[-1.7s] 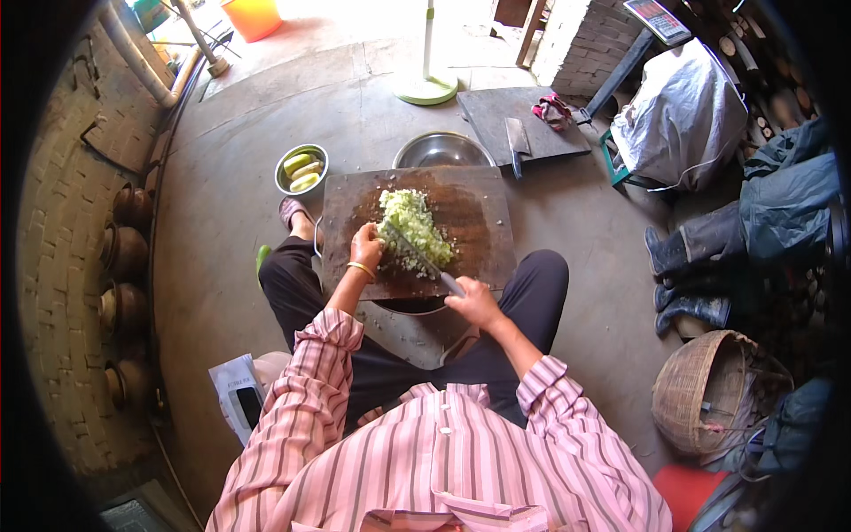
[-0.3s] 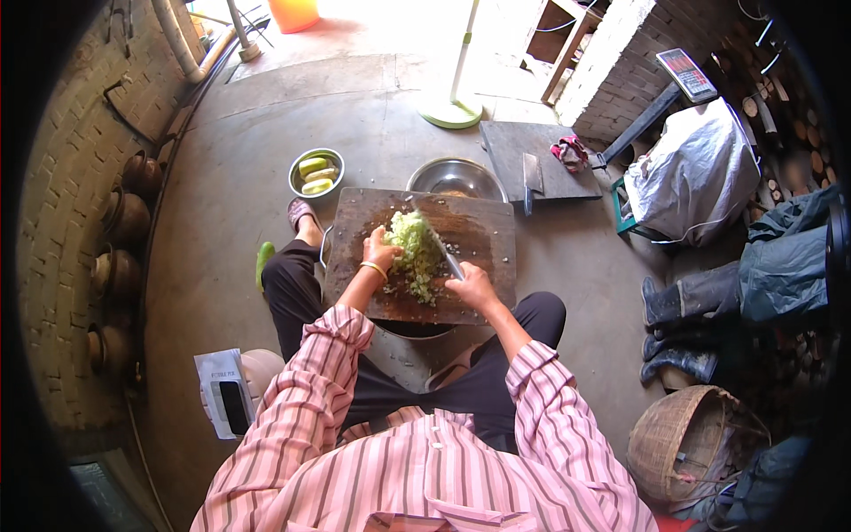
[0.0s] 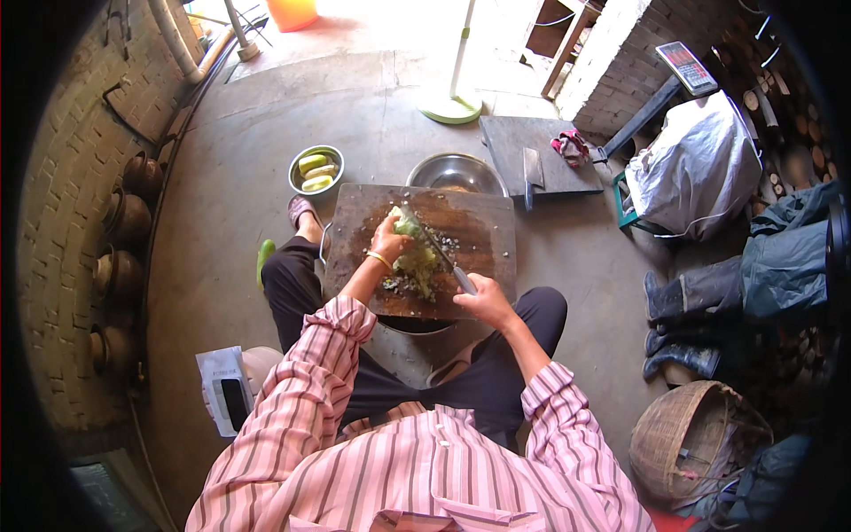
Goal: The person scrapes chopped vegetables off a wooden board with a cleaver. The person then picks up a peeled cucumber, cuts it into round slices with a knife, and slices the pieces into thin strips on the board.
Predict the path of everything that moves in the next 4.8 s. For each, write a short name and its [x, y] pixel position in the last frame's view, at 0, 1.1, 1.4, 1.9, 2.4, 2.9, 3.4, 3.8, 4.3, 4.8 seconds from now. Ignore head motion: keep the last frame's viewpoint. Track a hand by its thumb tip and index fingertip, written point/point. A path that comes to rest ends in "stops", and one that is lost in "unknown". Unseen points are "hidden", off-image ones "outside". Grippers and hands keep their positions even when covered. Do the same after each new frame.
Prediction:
steel cleaver with grey handle: [437, 247] [433, 264] [450, 262] [476, 258] [454, 256] [481, 271] [433, 243] [492, 240] [394, 235] [494, 254]
pile of chopped green vegetables: [415, 253] [424, 250] [425, 248] [428, 250] [436, 246] stops
left hand: [416, 242]/[407, 220] [399, 245]/[397, 226] [395, 229]/[391, 212] [443, 239]/[447, 235] [397, 265]/[403, 253] [418, 286]/[421, 269] [391, 256]/[391, 242] [403, 256]/[401, 241] [383, 252]/[379, 235] [405, 255]/[405, 240]
right hand: [462, 299]/[471, 296] [457, 320]/[465, 309] [452, 315]/[458, 315] [468, 306]/[474, 307] [449, 301]/[454, 302] [468, 316]/[473, 317] [444, 289]/[450, 291] [475, 282]/[480, 285] [399, 277]/[405, 277] [474, 295]/[479, 298]

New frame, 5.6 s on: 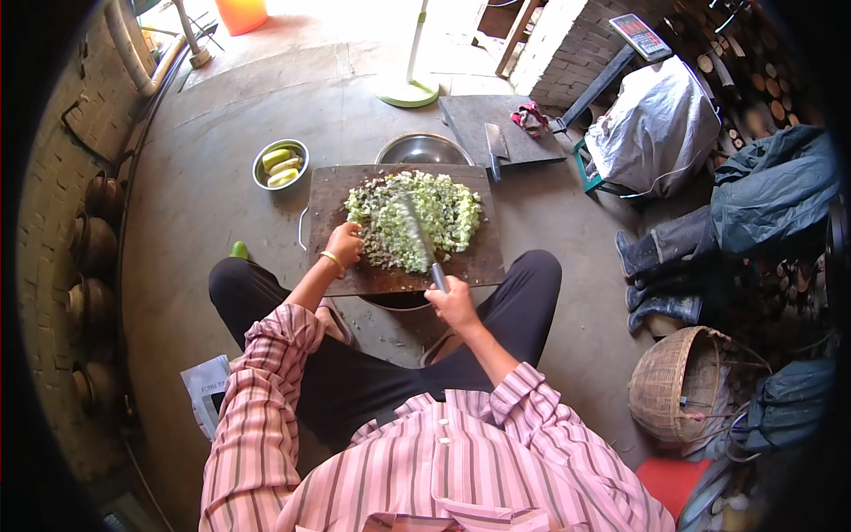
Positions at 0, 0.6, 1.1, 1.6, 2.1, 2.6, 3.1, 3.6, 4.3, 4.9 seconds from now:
steel cleaver with grey handle: [420, 237] [433, 222] [383, 219] [458, 206] [358, 219] [471, 220] [383, 237] [462, 224] [404, 237] [451, 235]
left hand: [364, 244]/[363, 231] [371, 245]/[371, 230] [356, 237]/[354, 224] [358, 237]/[355, 222] [349, 236]/[344, 221] [395, 233]/[399, 211] [361, 242]/[364, 223] [407, 240]/[409, 221] [367, 251]/[363, 230] [387, 247]/[384, 229]
right hand: [431, 292]/[435, 291] [430, 269]/[435, 269] [393, 262]/[398, 261] [448, 243]/[452, 246] [370, 263]/[378, 263] [461, 263]/[467, 263] [397, 277]/[401, 272] [458, 271]/[462, 270] [417, 284]/[423, 282] [446, 279]/[451, 279]

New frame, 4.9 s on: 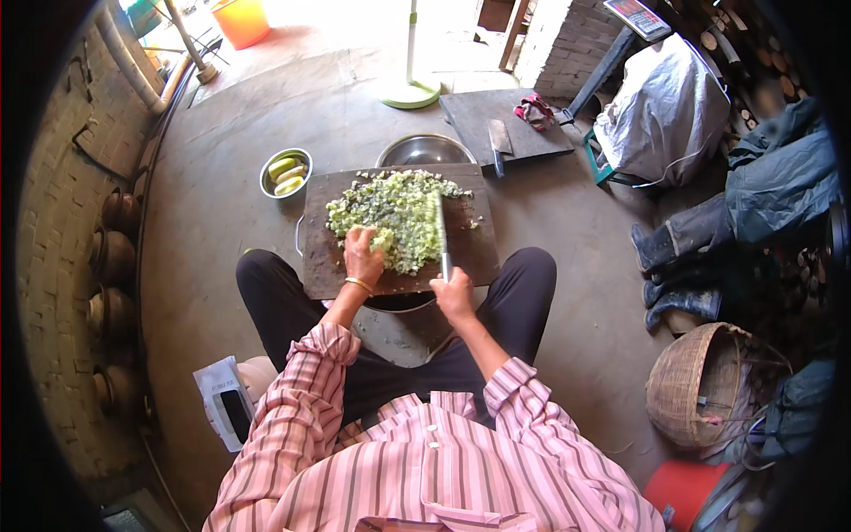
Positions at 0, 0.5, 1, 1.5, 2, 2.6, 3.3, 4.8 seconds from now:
steel cleaver with grey handle: [441, 234] [469, 212] [399, 229] [453, 250] [399, 228] [439, 202] [397, 212] [454, 235]
pile of chopped green vegetables: [395, 219] [390, 223] [390, 223] [388, 223] [385, 226] [380, 223] [383, 234] [382, 236]
left hand: [379, 250]/[375, 232] [338, 235]/[329, 221] [371, 224]/[365, 211] [359, 252]/[353, 235] [386, 218]/[381, 205] [339, 216]/[332, 203] [360, 218]/[364, 209] [327, 248]/[325, 240]
right hand: [438, 280]/[444, 279] [464, 256]/[469, 257] [416, 267]/[422, 264] [447, 304]/[454, 302] [411, 291]/[417, 287] [447, 251]/[452, 249] [435, 247]/[443, 240] [488, 277]/[492, 274]

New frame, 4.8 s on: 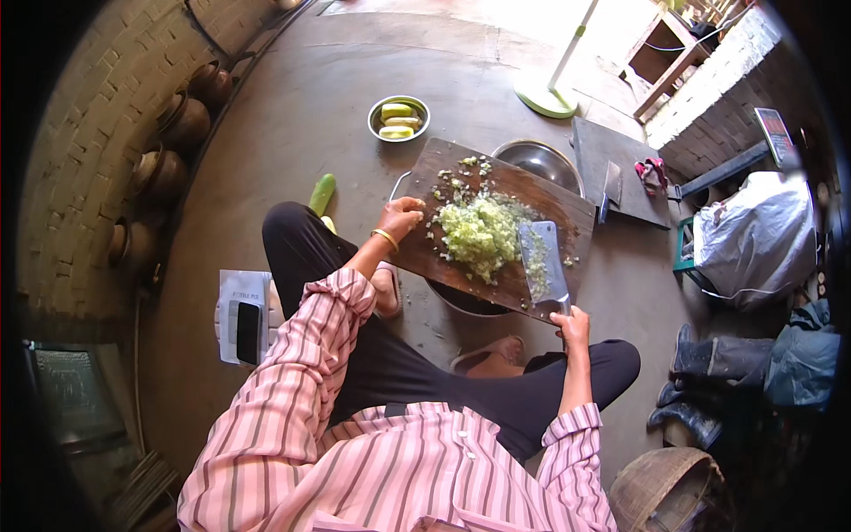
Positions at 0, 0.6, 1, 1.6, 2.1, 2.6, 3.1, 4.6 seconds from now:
steel cleaver with grey handle: [544, 263] [544, 245] [575, 254] [502, 297] [509, 294] [515, 298] [519, 314] [546, 281]
pile of chopped green vegetables: [479, 231] [481, 218] [493, 218] stops
left hand: [420, 216]/[422, 207] [424, 202]/[425, 192] [456, 225]/[455, 203] [465, 272]/[474, 256] [484, 279]/[490, 263] [512, 287]/[516, 275] [490, 247]/[494, 236] [452, 222]/[449, 200]
right hand: [555, 318]/[559, 316] [554, 300]/[563, 299] [559, 310]/[571, 309] [512, 357]/[528, 345] [509, 345]/[517, 346] [502, 341]/[503, 347] [521, 375]/[527, 376] [545, 329]/[547, 334]

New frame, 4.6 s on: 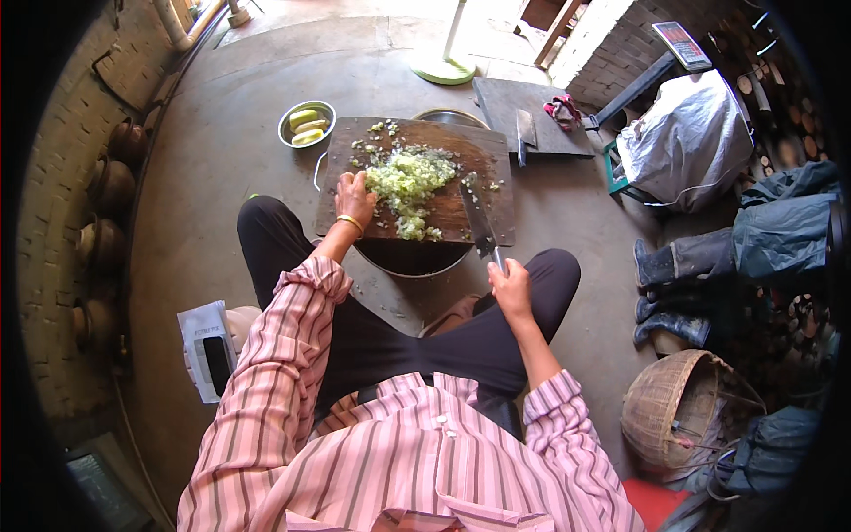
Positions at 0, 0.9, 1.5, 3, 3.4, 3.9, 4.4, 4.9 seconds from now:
steel cleaver with grey handle: [479, 222] [477, 213] [447, 242] [485, 185] [444, 249] [468, 216] [446, 248] [465, 216]
left hand: [375, 197]/[368, 178] [375, 203]/[379, 192] [397, 220]/[399, 210] [355, 177]/[355, 168] [396, 234]/[397, 220] [385, 217]/[387, 208] [400, 231]/[405, 220] [376, 200]/[377, 189]
right hand: [492, 267]/[497, 272] [486, 258]/[493, 263] [472, 287]/[481, 283] [494, 226]/[504, 224] [475, 292]/[484, 282] [484, 264]/[493, 262] [476, 293]/[484, 283] [481, 263]/[489, 259]

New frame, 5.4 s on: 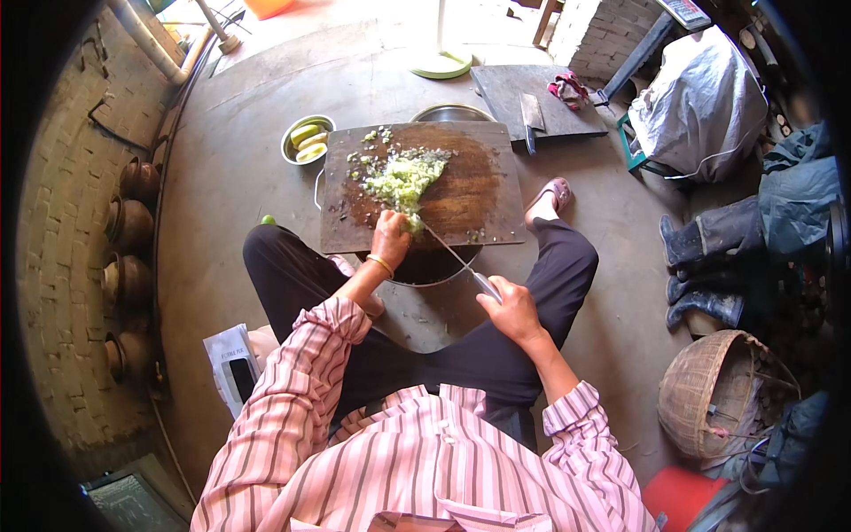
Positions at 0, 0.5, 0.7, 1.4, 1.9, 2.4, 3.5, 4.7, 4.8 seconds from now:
steel cleaver with grey handle: [452, 253] [473, 245] [485, 206] [459, 164] [477, 193] [453, 263] [457, 255] [463, 258] [463, 258]
left hand: [406, 234]/[407, 221] [387, 230]/[389, 219] [356, 198]/[356, 187] [407, 162]/[406, 151] [390, 209]/[389, 194] [406, 247]/[409, 234] [409, 245]/[411, 231] [398, 251]/[405, 236] [400, 253]/[406, 237]
right hand: [483, 296]/[491, 288] [502, 292]/[510, 285] [507, 251]/[514, 251] [482, 203]/[490, 196] [495, 238]/[503, 232] [492, 302]/[496, 291] stops

